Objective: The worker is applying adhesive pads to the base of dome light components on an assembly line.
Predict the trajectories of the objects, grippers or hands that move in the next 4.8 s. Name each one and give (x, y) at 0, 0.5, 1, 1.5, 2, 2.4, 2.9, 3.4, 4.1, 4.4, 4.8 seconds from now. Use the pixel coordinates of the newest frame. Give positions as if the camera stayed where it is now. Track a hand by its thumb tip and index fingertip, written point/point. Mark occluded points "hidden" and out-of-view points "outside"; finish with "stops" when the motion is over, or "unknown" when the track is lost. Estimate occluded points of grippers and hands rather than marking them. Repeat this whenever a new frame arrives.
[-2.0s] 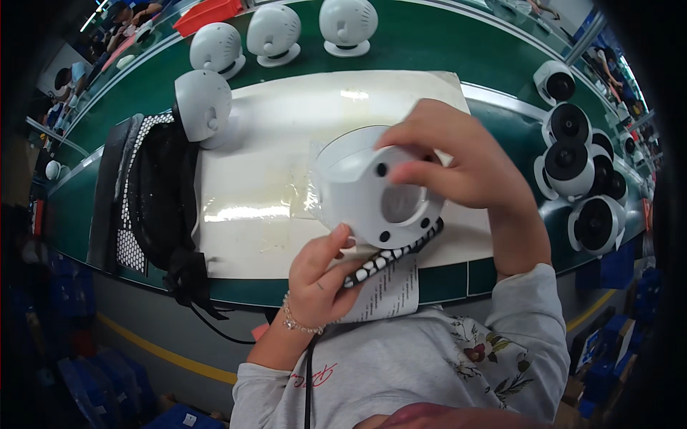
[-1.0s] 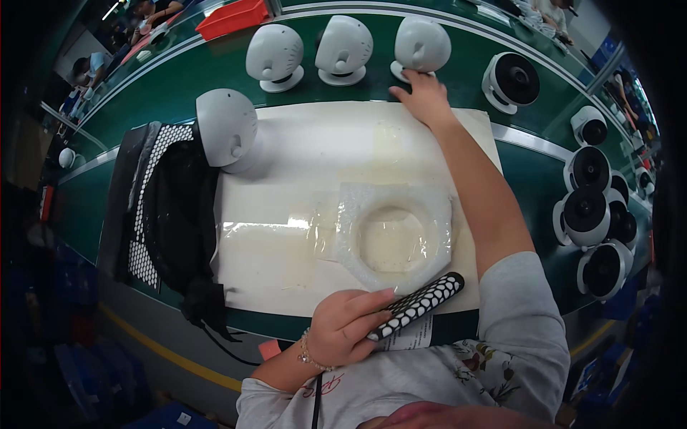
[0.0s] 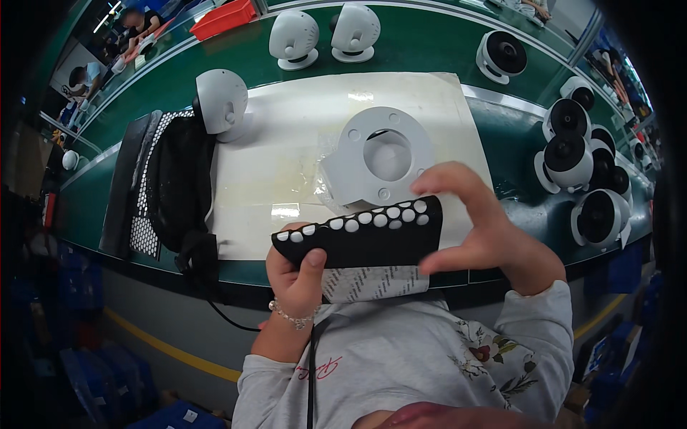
black adhesive pad sheet: (360, 238) (359, 239) (370, 241) (381, 254) (401, 234) (401, 236) (403, 238) (400, 238) (396, 235) (392, 235) (389, 236)
left hand: (321, 249)/(310, 230) (340, 248)/(326, 239) (358, 252)/(345, 247) (365, 258)/(370, 243) (366, 248)/(374, 232) (367, 251)/(375, 236) (367, 254)/(377, 239) (367, 256)/(377, 235) (364, 246)/(375, 228) (368, 242)/(367, 229) (367, 248)/(372, 226)
right hand: (433, 235)/(427, 176) (422, 227)/(424, 206) (415, 229)/(417, 217) (412, 242)/(424, 223) (409, 123)/(404, 53) (411, 141)/(397, 71) (412, 132)/(381, 76) (378, 140)/(352, 99) (404, 200)/(399, 195) (404, 206)/(401, 202) (403, 212)/(402, 201)

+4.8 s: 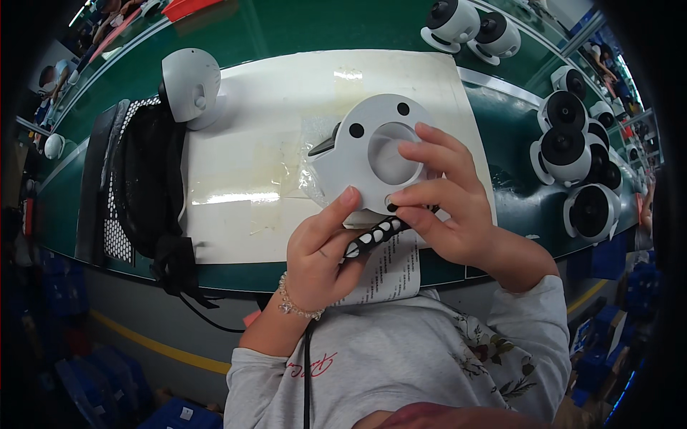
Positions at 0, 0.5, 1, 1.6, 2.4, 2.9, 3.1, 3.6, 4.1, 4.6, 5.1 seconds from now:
black adhesive pad sheet: (384, 235) (381, 237) (386, 247) (382, 243) (381, 254) (378, 253) (394, 232) (389, 227) (393, 242) (400, 244) (397, 239)
white dome unit with ring base: (376, 156) (377, 155) (370, 177) (367, 172) (383, 154) (383, 154) (385, 155) (390, 151) (390, 149) (385, 0) (419, 12)
white dome unit with ring base: (495, 36) (495, 36) (520, 48) (527, 70) (544, 105) stops
white dome unit with ring base: (451, 24) (451, 24) (479, 35) (487, 63) (505, 98) stops
left hand: (359, 246)/(366, 225) (358, 249)/(362, 227) (345, 271)/(345, 252) (344, 260)/(336, 251) (361, 264)/(343, 257) (363, 263)/(347, 254) (367, 247)/(351, 242) (358, 243)/(343, 238) (353, 260)/(354, 247) (357, 267)/(367, 249) (357, 261)/(364, 242)
right hand: (402, 212)/(402, 199) (399, 239)/(400, 199) (480, 63)/(498, 63) (482, 92)/(495, 86) (431, 250)/(431, 225) (429, 267)/(430, 265) (442, 174)/(444, 166) (454, 207)/(441, 177) (389, 130)/(381, 101) (369, 33)/(370, 29) (381, 66)/(394, 51)

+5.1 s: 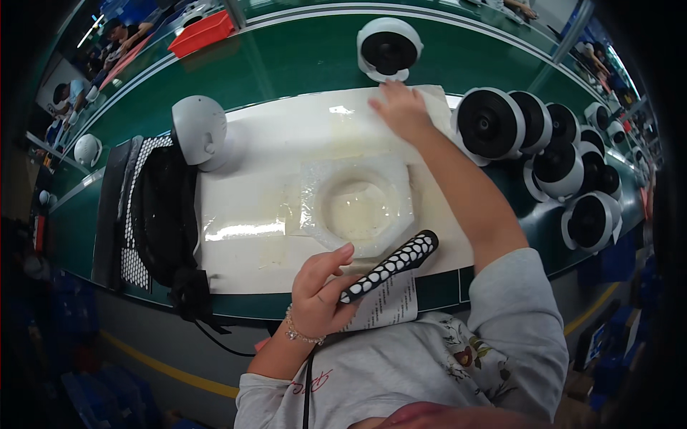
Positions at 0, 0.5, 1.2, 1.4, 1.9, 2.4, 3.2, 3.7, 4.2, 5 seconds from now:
black adhesive pad sheet: (390, 269) (387, 274) (338, 275) (336, 286) (339, 281) (348, 279) (379, 265) (377, 276) (382, 269) (377, 269)
white dome unit with ring base: (488, 124) (482, 112) (356, 199) (356, 199) (356, 199) (356, 199) (358, 203) (352, 208) (349, 215) (355, 205)
left hand: (354, 291)/(358, 274) (361, 287)/(351, 278) (306, 294)/(293, 275) (307, 292)/(292, 268) (325, 289)/(313, 284) (339, 288)/(330, 290) (347, 283)/(350, 267) stops
right hand: (373, 103)/(384, 85) (464, 155)/(470, 140) (400, 218)/(394, 177) (386, 285)/(375, 261) (392, 260)/(386, 252) (387, 291)/(385, 296) (391, 153)/(383, 97) (402, 186)/(375, 165) (358, 187)/(327, 138) (386, 240)/(389, 235)

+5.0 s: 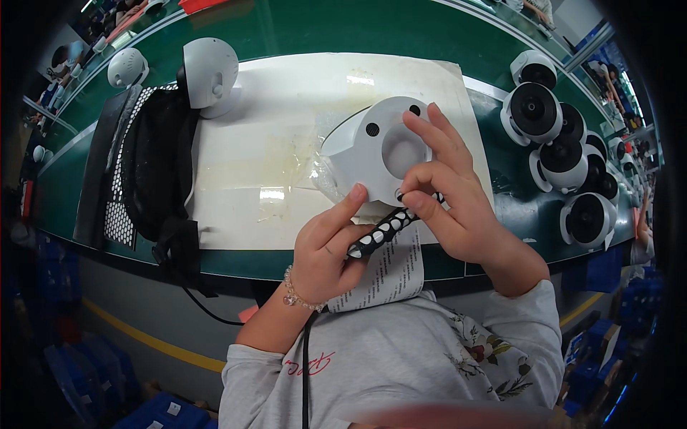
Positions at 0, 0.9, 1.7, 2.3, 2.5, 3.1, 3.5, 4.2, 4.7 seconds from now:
black adhesive pad sheet: (391, 231) (393, 232) (388, 237) (394, 228) (394, 226) (403, 240) (395, 241) (396, 240) (382, 229)
white dome unit with ring base: (531, 114) (531, 114) (531, 114) (531, 114) (531, 114) (531, 114) (531, 114) (445, 114) (384, 152)
white dome unit with ring base: (383, 152) (390, 152) (390, 152) (392, 153) (392, 150) (435, 11) (469, 25) stops
left hand: (356, 246)/(368, 228) (354, 252)/(366, 232) (353, 249)/(362, 233) (351, 247)/(360, 227) (362, 236)/(356, 228) (366, 261)/(375, 241) (353, 261)/(368, 244) (367, 252)/(368, 240) (357, 244)/(357, 218)
right hand: (410, 194)/(412, 191) (406, 252)/(398, 246) (425, 238)/(426, 240) (448, 205)/(450, 171) (430, 131)/(426, 81) (412, 51)/(417, 49) (450, 119)/(462, 100) (492, 88)/(486, 75) (405, 203)/(409, 157)

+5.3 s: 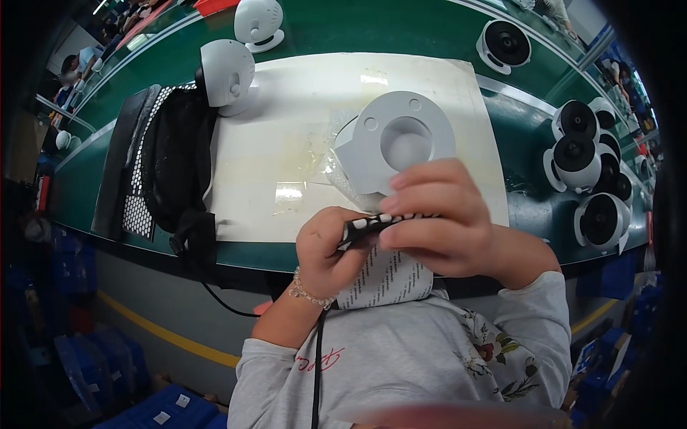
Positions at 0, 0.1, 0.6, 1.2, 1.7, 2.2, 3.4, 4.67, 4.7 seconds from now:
black adhesive pad sheet: (386, 228) (378, 228) (375, 238) (409, 219) (408, 229) stops
white dome unit with ring base: (396, 145) (396, 145) (396, 145) (400, 146) (396, 150) (391, 156) (407, 155) (414, 152) (413, 153)
left hand: (370, 241)/(366, 226) (375, 242)/(364, 229) (383, 245)/(371, 234) (393, 231)/(359, 235) (393, 241)/(370, 237) (395, 243)/(375, 235) (377, 236)/(366, 221) (373, 243)/(378, 233) (373, 241)/(379, 230)
right hand: (391, 236)/(388, 229) (394, 235)/(400, 222) (383, 240)/(400, 218) (445, 108)/(465, 43) (439, 153)/(412, 105) (415, 156)/(397, 111) (421, 255)/(442, 189) (457, 183)/(454, 173) (456, 183)/(452, 174)

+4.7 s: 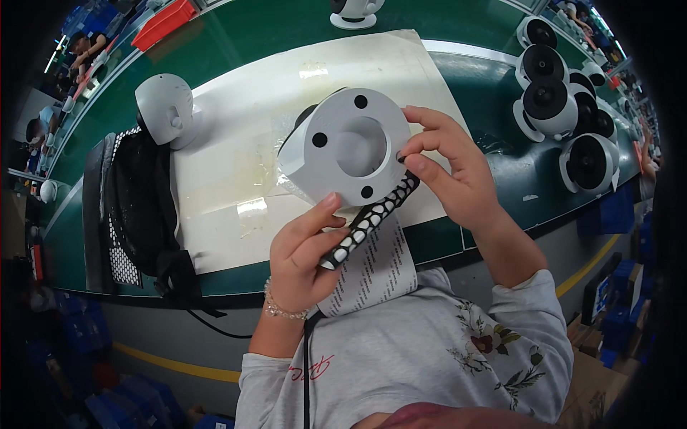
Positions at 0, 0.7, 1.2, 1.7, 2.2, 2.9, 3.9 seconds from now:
black adhesive pad sheet: (371, 221) (372, 224) (383, 239) (380, 234) (372, 234) (320, 234) (319, 229)
white dome unit with ring base: (346, 147) (341, 137) (307, 0) outside stops
white dome unit with ring base: (355, 11) (355, 11) (355, 11) outside (406, 29) (334, 135) (334, 135)
left hand: (341, 242)/(342, 231) (339, 249)/(340, 232) (354, 271)/(356, 253) (350, 265)/(354, 246) (340, 262)/(342, 241) (277, 256)/(248, 234) (292, 258)/(269, 242)
right hand: (413, 163)/(407, 153) (360, 117)/(346, 70) (314, 39)/(315, 32) (398, 28)/(402, 20) (438, 17)/outside (387, 237)/(370, 196) (394, 212)/(390, 200)

